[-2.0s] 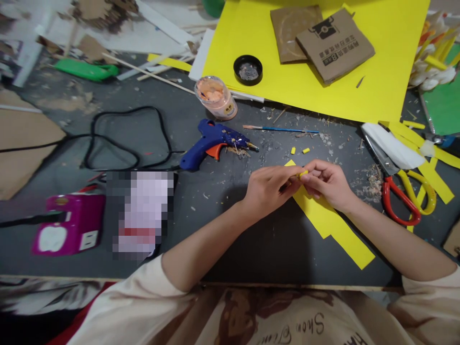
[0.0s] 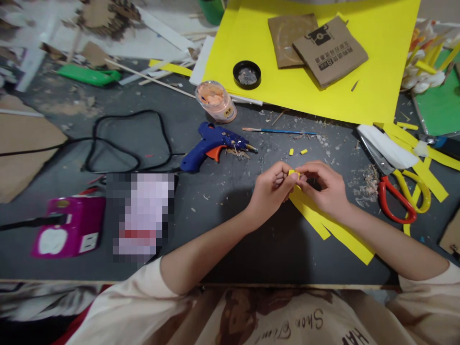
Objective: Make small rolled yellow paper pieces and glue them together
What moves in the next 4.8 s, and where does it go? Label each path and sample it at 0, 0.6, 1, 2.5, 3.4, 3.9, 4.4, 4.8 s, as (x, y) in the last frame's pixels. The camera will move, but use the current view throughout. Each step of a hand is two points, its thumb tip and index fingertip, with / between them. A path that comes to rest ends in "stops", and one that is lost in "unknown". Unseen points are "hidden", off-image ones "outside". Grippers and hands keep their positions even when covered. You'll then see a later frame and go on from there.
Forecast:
small rolled yellow paper piece: (294, 173) (297, 173) (303, 162) (306, 156) stops
blue hot glue gun: (213, 141) (213, 141) (213, 141) (239, 143) (254, 160) (255, 161) (251, 157) (219, 138)
left hand: (303, 173)/(294, 182) (297, 167)/(288, 178) (239, 131)/(227, 142) (256, 156)/(242, 144) (260, 163)/(256, 160) (260, 165)/(256, 161) (259, 164)/(253, 158) (226, 155)/(218, 157)
right hand: (296, 180)/(295, 175) (298, 180)/(300, 170) (303, 169)/(307, 159) (307, 164)/(310, 154) stops

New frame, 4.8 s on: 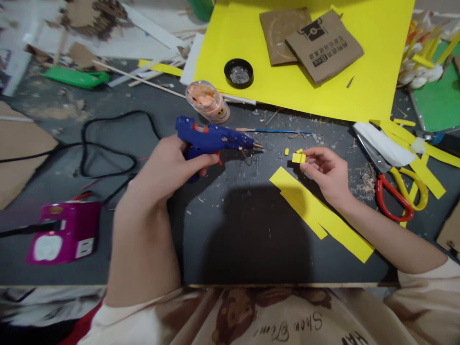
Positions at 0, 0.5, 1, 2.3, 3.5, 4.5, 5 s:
small rolled yellow paper piece: (299, 158) (299, 157) (300, 159) (293, 168) (298, 164) (296, 169) (295, 171)
blue hot glue gun: (212, 139) (203, 136) (198, 138) stops
left hand: (220, 157)/(212, 159) (191, 146)/(186, 139) (291, 165)/(282, 144) (299, 171)/(281, 135) (298, 171)/(289, 149) (300, 173)/(294, 170) (302, 178)/(293, 150)
right hand: (301, 166)/(304, 155) (301, 165)/(303, 155) (301, 167)/(304, 157) (296, 168)/(299, 174) (297, 171)/(301, 169) (295, 173)/(300, 174) (294, 174)/(300, 176)

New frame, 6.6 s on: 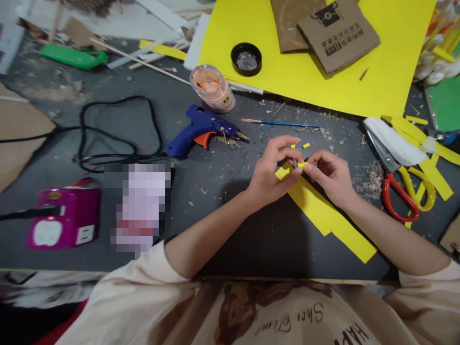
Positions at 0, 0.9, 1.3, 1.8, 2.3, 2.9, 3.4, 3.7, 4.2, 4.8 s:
left hand: (306, 170)/(305, 153) (306, 169)/(302, 152) (307, 167)/(303, 165) (308, 167)/(303, 166) (304, 163)/(295, 159) (292, 153)/(288, 163) (292, 151)/(280, 175) (307, 166)/(306, 159) (306, 167)/(305, 167) (305, 166)/(300, 169)

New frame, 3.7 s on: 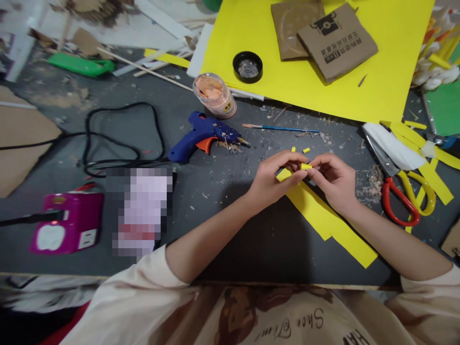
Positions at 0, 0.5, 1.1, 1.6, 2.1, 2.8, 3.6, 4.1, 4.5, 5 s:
left hand: (307, 171)/(306, 164) (306, 172)/(305, 172) (306, 171)/(301, 174) (306, 172)/(298, 181) (305, 171)/(293, 185) (308, 175)/(312, 160) (300, 166)/(303, 168) (302, 168)/(304, 169) stops
right hand: (307, 170)/(308, 169) (305, 171)/(307, 170) (305, 171)/(302, 171) (305, 172)/(304, 177) (303, 175)/(304, 184) (314, 168)/(313, 185) (302, 174)/(306, 173) stops

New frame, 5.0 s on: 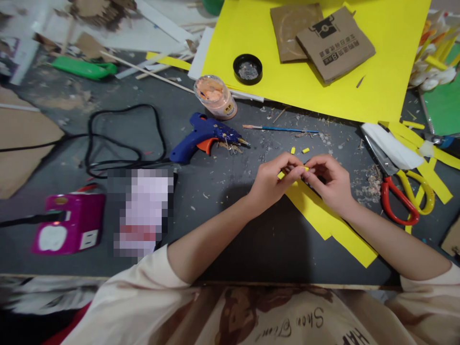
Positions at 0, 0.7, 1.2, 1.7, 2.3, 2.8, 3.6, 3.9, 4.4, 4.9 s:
small rolled yellow paper piece: (306, 169) (310, 165) (307, 160) (303, 159) stops
short yellow paper strip: (309, 215) (309, 215) (309, 215) (312, 219) (305, 200) (296, 196) (300, 201) (303, 199) (300, 199) (298, 199)
left hand: (304, 168)/(302, 172) (299, 164)/(299, 175) (296, 155)/(289, 176) (279, 146)/(280, 166) (296, 158)/(278, 181) (304, 169)/(300, 172) (306, 171)/(306, 174) (304, 169)/(304, 172) (304, 166)/(301, 172) (303, 166)/(300, 173)
right hand: (302, 172)/(305, 170) (312, 167)/(308, 169) (304, 163)/(306, 162) (287, 197)/(292, 192) (301, 171)/(309, 176) (305, 169)/(308, 169) (306, 173)/(310, 179) (305, 171)/(309, 172) (305, 167)/(307, 171) (305, 166)/(308, 172)

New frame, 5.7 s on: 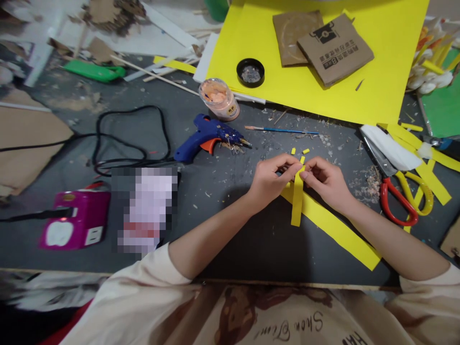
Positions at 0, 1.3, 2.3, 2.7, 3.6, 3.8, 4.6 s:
short yellow paper strip: (298, 197) (299, 196) (297, 198) (297, 197) (298, 200) (306, 199) (307, 200)
left hand: (299, 165)/(300, 172) (301, 168)/(303, 172) (303, 168)/(303, 171) (303, 167)/(302, 167) (306, 171)/(303, 175) (305, 171)/(305, 175) (309, 173)/(304, 175)
right hand: (298, 174)/(305, 176) (305, 167)/(306, 173) (303, 169)/(306, 174) (304, 168)/(306, 173) (307, 173)/(307, 178) stops

